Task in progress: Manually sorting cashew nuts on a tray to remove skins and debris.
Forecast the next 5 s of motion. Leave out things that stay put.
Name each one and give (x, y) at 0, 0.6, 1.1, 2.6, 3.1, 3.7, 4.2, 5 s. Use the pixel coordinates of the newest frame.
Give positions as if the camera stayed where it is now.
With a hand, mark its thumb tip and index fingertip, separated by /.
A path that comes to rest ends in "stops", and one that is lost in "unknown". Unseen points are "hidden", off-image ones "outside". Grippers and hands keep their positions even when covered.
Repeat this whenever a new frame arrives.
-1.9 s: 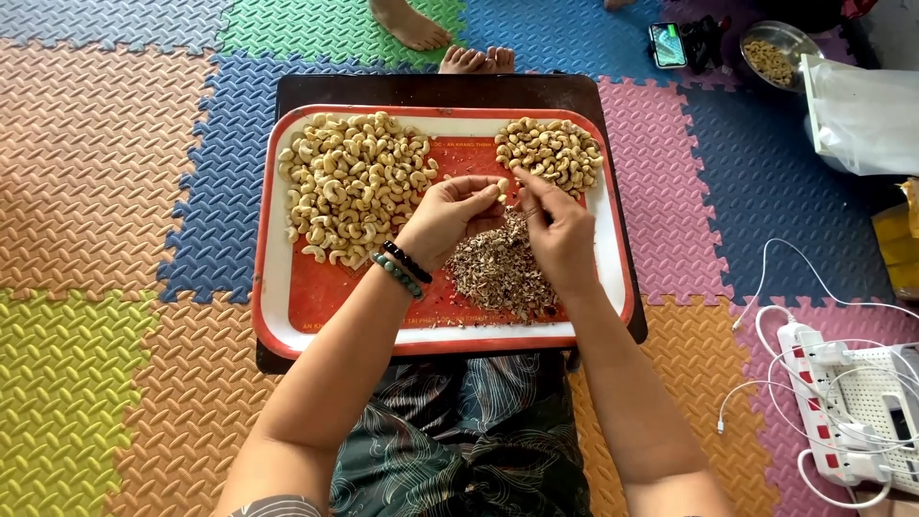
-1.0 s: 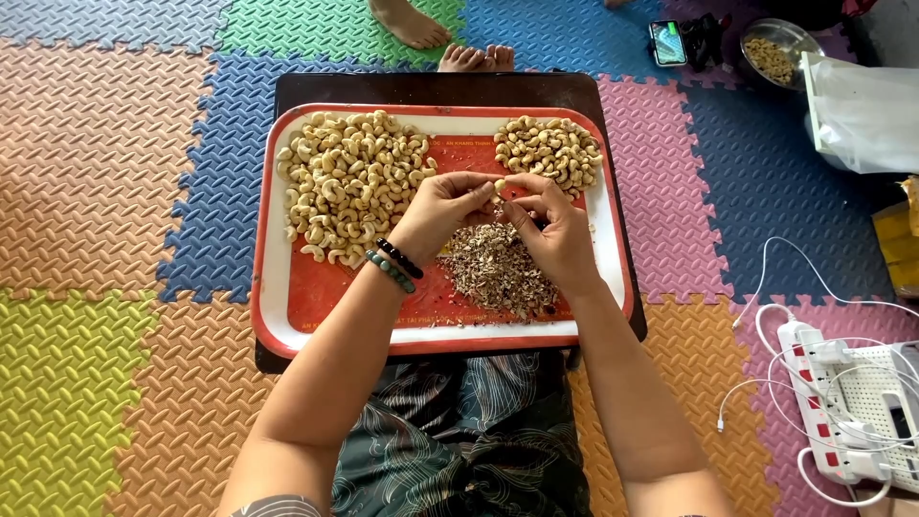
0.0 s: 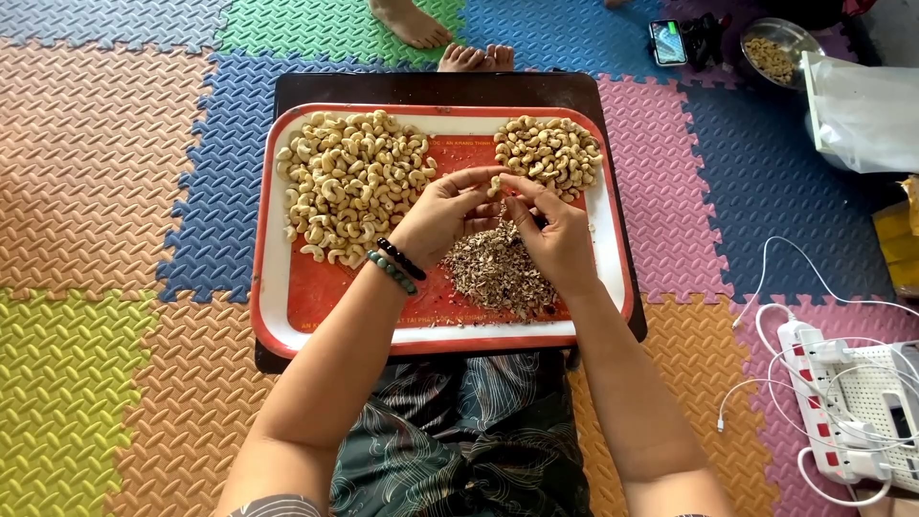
thin black peeling knife: (540, 220) (536, 221) (535, 221) (542, 220) (543, 218) (539, 222) (550, 226) (596, 204)
left hand: (487, 186)/(499, 169) (483, 186)/(490, 173) (485, 180)/(490, 164) (484, 179)/(486, 165) (487, 184)/(492, 170) (488, 183)/(492, 170) (487, 185)/(493, 177) (463, 137)/(468, 124)
right hand: (508, 197)/(502, 176) (505, 200)/(496, 178) (500, 201)/(498, 182) (507, 197)/(504, 180) (512, 194)/(506, 181) (505, 200)/(500, 180) (511, 201)/(503, 188) (577, 172)/(577, 157)

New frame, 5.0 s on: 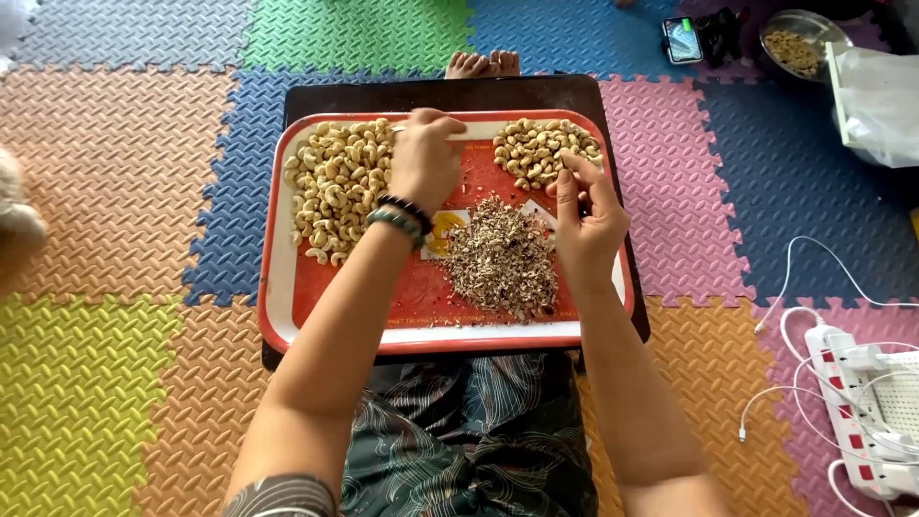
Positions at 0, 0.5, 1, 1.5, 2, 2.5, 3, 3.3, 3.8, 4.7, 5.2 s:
thin black peeling knife: (584, 203) (583, 208) (538, 219) (525, 219) (530, 223) (525, 222) (536, 228) (523, 223) stops
left hand: (461, 143)/(465, 130) (493, 162)/(498, 159) (483, 191)/(489, 169) (481, 199)/(485, 181) (483, 199)/(484, 192) (487, 209)/(484, 183) (486, 209)/(481, 188) (489, 215)/(483, 188) (486, 206)/(482, 187) (492, 212)/(485, 184) (490, 214)/(482, 190)
right hand: (565, 172)/(564, 157) (563, 173)/(561, 158) (503, 198)/(501, 178) (489, 203)/(486, 180) (492, 201)/(487, 189) (489, 206)/(485, 183) (495, 205)/(489, 196) (485, 210)/(482, 188) (490, 201)/(483, 187) stops

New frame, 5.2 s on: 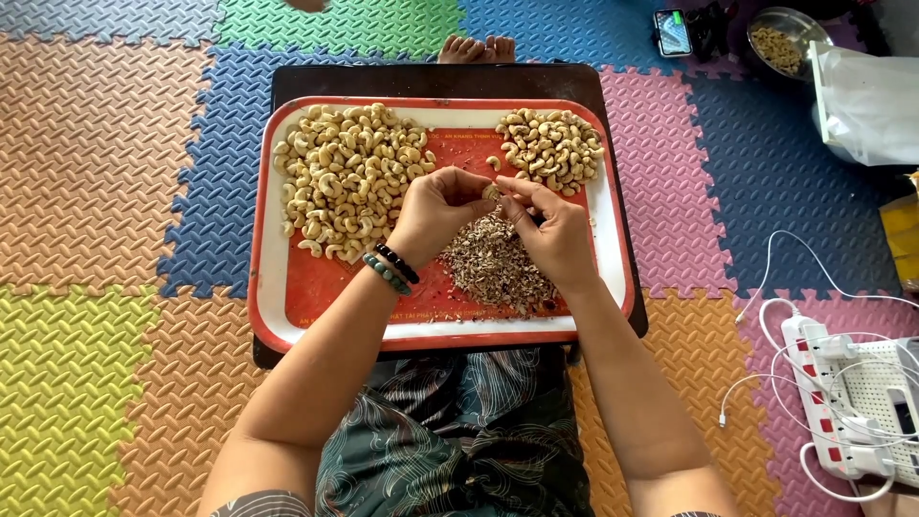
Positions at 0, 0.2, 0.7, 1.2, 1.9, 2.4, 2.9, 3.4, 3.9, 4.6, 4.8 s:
left hand: (495, 209)/(486, 182) (497, 210)/(488, 185) (493, 202)/(484, 183) (481, 184)/(481, 170) (489, 193)/(487, 174) (492, 196)/(489, 177) (492, 204)/(489, 178) (492, 207)/(494, 177) (491, 205)/(494, 174) (488, 194)/(487, 182) (490, 195)/(489, 177)

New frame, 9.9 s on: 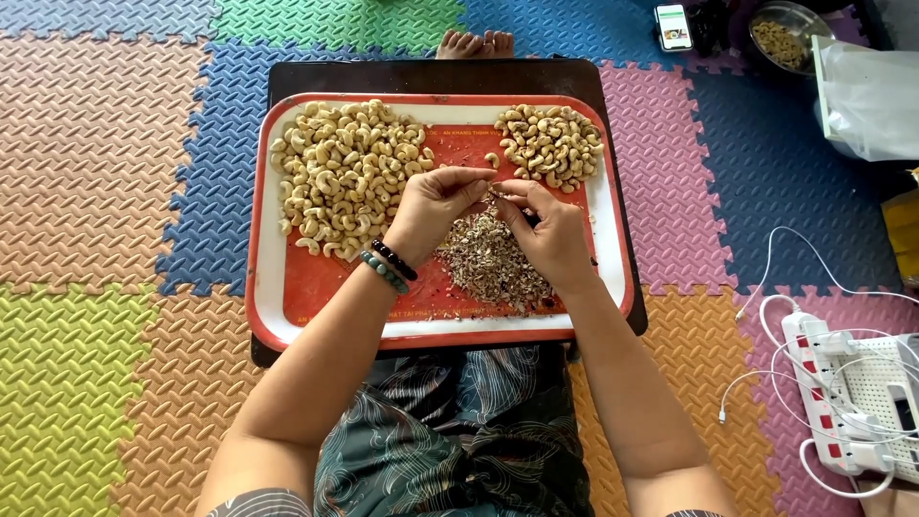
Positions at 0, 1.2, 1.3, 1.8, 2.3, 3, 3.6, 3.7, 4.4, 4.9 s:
thin black peeling knife: (533, 220) (533, 221) (532, 221) (536, 217) (533, 220) (587, 178) (587, 222) (585, 225) (586, 220) (580, 219)
left hand: (481, 183)/(484, 170) (481, 178)/(486, 172) (480, 177)/(488, 172) (491, 187)/(487, 175) (489, 201)/(481, 171) (494, 167)/(507, 162) (482, 167)/(480, 159) (480, 166)/(478, 161) (507, 171)/(511, 149) (490, 157)/(489, 147)
right hand: (491, 201)/(492, 186) (497, 197)/(495, 178) (496, 198)/(491, 179) (501, 192)/(493, 181) (496, 198)/(490, 184) (572, 168)/(592, 127) (532, 172)/(540, 123) (533, 177)/(538, 134) (528, 165)/(545, 126) (526, 169)/(527, 138)

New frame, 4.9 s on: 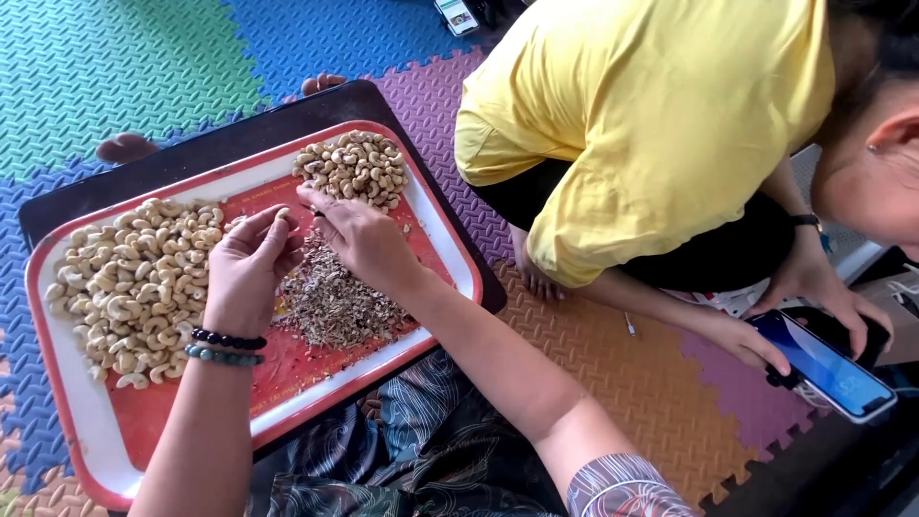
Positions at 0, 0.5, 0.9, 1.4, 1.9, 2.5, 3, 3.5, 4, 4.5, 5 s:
pale cashew nut: (283, 213) (289, 217) (288, 220) (286, 218) (299, 224) (283, 222) (284, 219) (283, 216) (288, 213) (286, 213) (294, 217)
thin black peeling knife: (402, 238) (394, 241) (388, 243) (384, 230) (457, 251) (388, 232) (383, 235) (392, 231) (393, 236) (378, 240) (345, 227)
left hand: (279, 221)/(280, 210) (288, 227)/(280, 207) (284, 228)/(281, 210) (286, 228)/(280, 211) (302, 230)/(296, 216) (271, 229)/(274, 216) (272, 228)/(273, 213) (277, 228)/(272, 210) (282, 225)/(278, 208) (283, 224)/(279, 209) (294, 227)/(285, 210)
right hand: (316, 218)/(303, 189) (316, 212)/(317, 219) (367, 179)/(363, 151) (342, 224)/(330, 170) (388, 251)/(367, 202) (298, 207)/(293, 169) (294, 211)/(285, 181) (298, 213)/(291, 179) (296, 220)/(284, 191) (297, 227)/(284, 205) (303, 228)/(290, 204)

